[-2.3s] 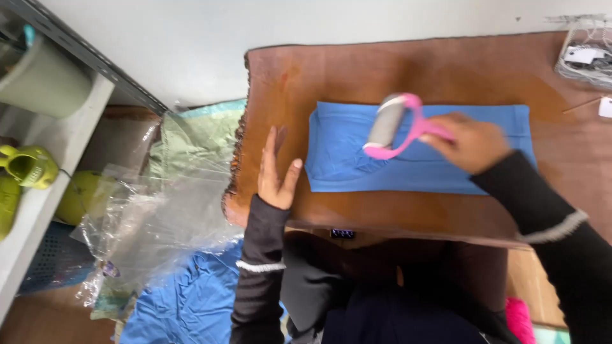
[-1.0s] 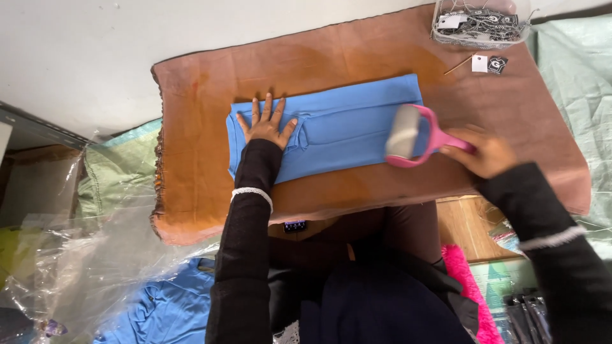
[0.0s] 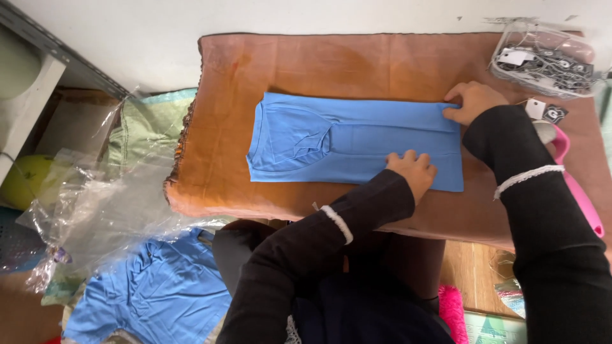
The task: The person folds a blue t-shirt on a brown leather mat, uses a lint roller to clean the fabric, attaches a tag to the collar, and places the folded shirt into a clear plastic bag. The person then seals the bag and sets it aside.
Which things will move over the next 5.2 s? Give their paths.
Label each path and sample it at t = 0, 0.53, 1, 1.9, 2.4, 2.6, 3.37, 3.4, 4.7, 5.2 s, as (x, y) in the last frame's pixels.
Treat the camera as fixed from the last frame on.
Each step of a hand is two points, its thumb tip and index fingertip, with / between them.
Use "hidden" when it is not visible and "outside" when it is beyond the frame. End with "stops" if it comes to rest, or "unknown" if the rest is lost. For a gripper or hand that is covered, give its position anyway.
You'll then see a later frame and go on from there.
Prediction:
blue t-shirt: (356, 140) (357, 141) (372, 136) (299, 144) (315, 137) (333, 115) (376, 127) stops
pink lint roller: (564, 167) (564, 167) (564, 167) (564, 167) (564, 167) (564, 167) (564, 167) (564, 167) (354, 93) (368, 82)
left hand: (412, 187)/(424, 173) (438, 174)/(444, 166) (458, 159)/(463, 158) (263, 164)/(249, 141) (275, 165)/(262, 152) (277, 122)/(260, 106) (383, 162)/(366, 122) (383, 163)/(365, 122) (347, 199)/(337, 175) (349, 200)/(330, 159)
right hand: (444, 112)/(448, 100) (440, 109)/(443, 108) (465, 86)/(459, 78) (252, 97)/(271, 99) (312, 111)/(320, 101) (347, 96)/(357, 77) (379, 144)/(388, 118) (380, 144)/(389, 118) (370, 106)/(386, 92) (383, 94)/(395, 82)

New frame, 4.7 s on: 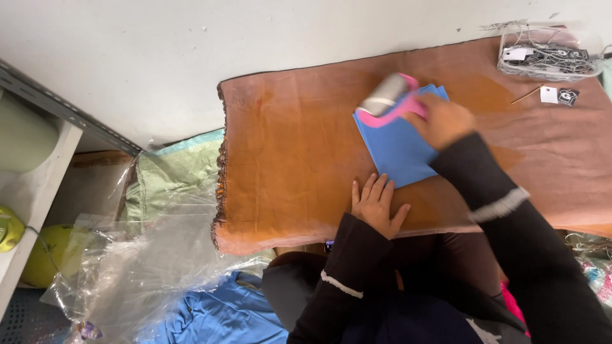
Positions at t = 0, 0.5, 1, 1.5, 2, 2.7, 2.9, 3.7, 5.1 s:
blue t-shirt: (404, 141) (404, 141) (404, 141) (404, 141) (404, 141) (409, 144) (407, 150) (458, 59) (389, 128)
pink lint roller: (400, 103) (403, 95) (476, 159) (469, 123) (562, 126) (578, 132) (578, 132) (578, 132) (430, 138)
left hand: (408, 205)/(392, 183) (415, 204)/(388, 168) (443, 171)/(420, 136) (436, 152)/(420, 128) (462, 150)/(444, 123) (423, 109)/(416, 87) (427, 106)/(422, 90) (390, 41)/(404, 33) (411, 209)/(395, 180)
right hand: (407, 115)/(418, 101) (415, 103)/(422, 91) (497, 177)/(496, 154) (481, 139)/(492, 123) (562, 141)/(590, 113) (460, 152)/(472, 133) (465, 150)/(475, 129) (514, 100)/(519, 94) (451, 161)/(456, 136)

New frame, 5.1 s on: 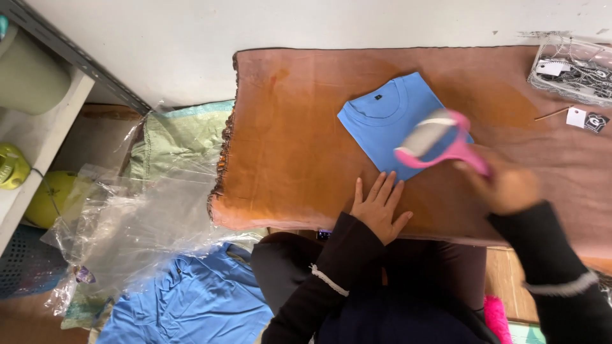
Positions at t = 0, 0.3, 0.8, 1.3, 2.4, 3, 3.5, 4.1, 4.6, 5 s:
blue t-shirt: (394, 126) (394, 126) (394, 126) (394, 126) (394, 126) (411, 118) (427, 142) (409, 163) (406, 162) (405, 161)
pink lint roller: (445, 143) (350, 102) (401, 91) (447, 156) (560, 169) stops
black logo hang tag with string: hidden hidden hidden hidden hidden hidden outside (418, 113) (412, 121) (415, 115)
left hand: (411, 212)/(401, 181) (414, 214)/(403, 183) (414, 212)/(404, 182) (414, 211)/(407, 175) (432, 170)/(429, 155) (431, 159)/(433, 155) (448, 196)/(442, 190) (390, 118)/(382, 112) (391, 114)/(387, 105) (390, 111)/(391, 103)
right hand: (461, 171)/(473, 145) (361, 115)/(367, 103) (414, 105)/(421, 93) (470, 175)/(470, 153) outside (550, 71)/(545, 70) outside (412, 121)/(411, 117) (411, 110)/(410, 104) (402, 115)/(403, 104)

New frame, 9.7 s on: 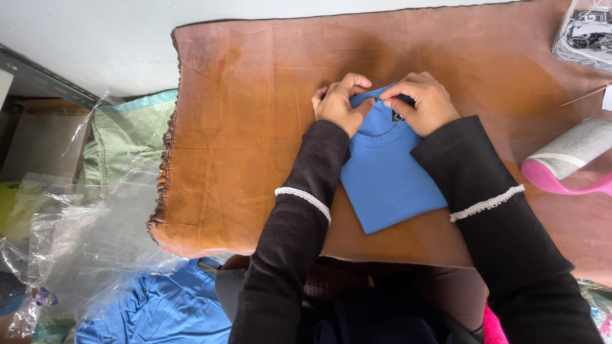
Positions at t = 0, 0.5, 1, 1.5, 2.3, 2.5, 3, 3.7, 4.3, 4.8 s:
blue t-shirt: (388, 167) (389, 167) (395, 171) (409, 164) (393, 166) stops
thin wooden toothpick: (583, 96) (583, 96) (583, 96) (576, 103) (385, 99) (387, 102) (386, 103) (386, 104) (384, 103) hidden
left hand: (372, 103)/(367, 90) (372, 104)/(369, 87) (375, 106)/(368, 89) (373, 108)/(369, 94) (370, 106)/(364, 91) (369, 105)/(365, 90) (369, 106)/(365, 89) (369, 108)/(366, 88) (364, 115)/(360, 91) (371, 110)/(369, 107)
right hand: (387, 100)/(387, 99) (384, 102)/(385, 100) (382, 108)/(382, 90) (590, 105)/(572, 100) (396, 102)/(396, 99) (397, 103)/(398, 102) (396, 104)/(396, 103) (397, 103)/(397, 104) (390, 104)/(389, 103) (386, 108)/(387, 105)

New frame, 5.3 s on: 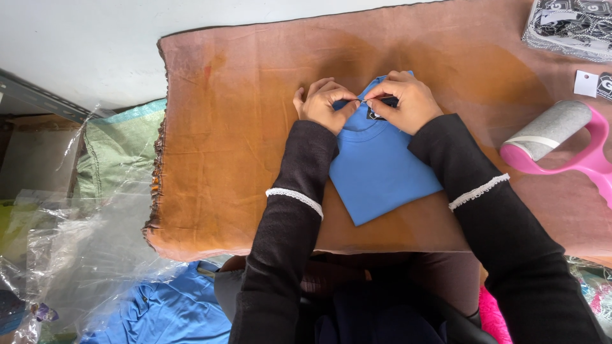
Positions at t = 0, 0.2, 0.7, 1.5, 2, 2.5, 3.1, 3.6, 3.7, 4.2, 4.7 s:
black logo hang tag with string: (377, 112) (378, 111) (380, 112) (376, 111) (380, 114) (382, 112) (358, 80) (374, 85) (375, 87) (371, 87) (379, 93)
thin wooden toothpick: hidden hidden (397, 95) (401, 94) (403, 93) (405, 87) (434, 80) stops
left hand: (358, 104)/(356, 103) (358, 103)/(358, 102) (357, 104)/(359, 102) (360, 109)/(359, 101) (349, 107)/(350, 105) (378, 122)/(375, 115) (355, 88)/(354, 85) (363, 97)/(365, 90) (365, 100)/(367, 93) (362, 99)/(368, 95) (365, 106)/(372, 99)
right hand: (372, 104)/(371, 100) (371, 104)/(371, 101) (381, 100)/(382, 96) (372, 105)/(373, 103) (387, 99)/(384, 92) (405, 117)/(402, 113) (376, 102)/(376, 96) (367, 100)/(370, 98) (366, 98)/(369, 96) (370, 99)/(372, 97) (379, 99)/(379, 99)

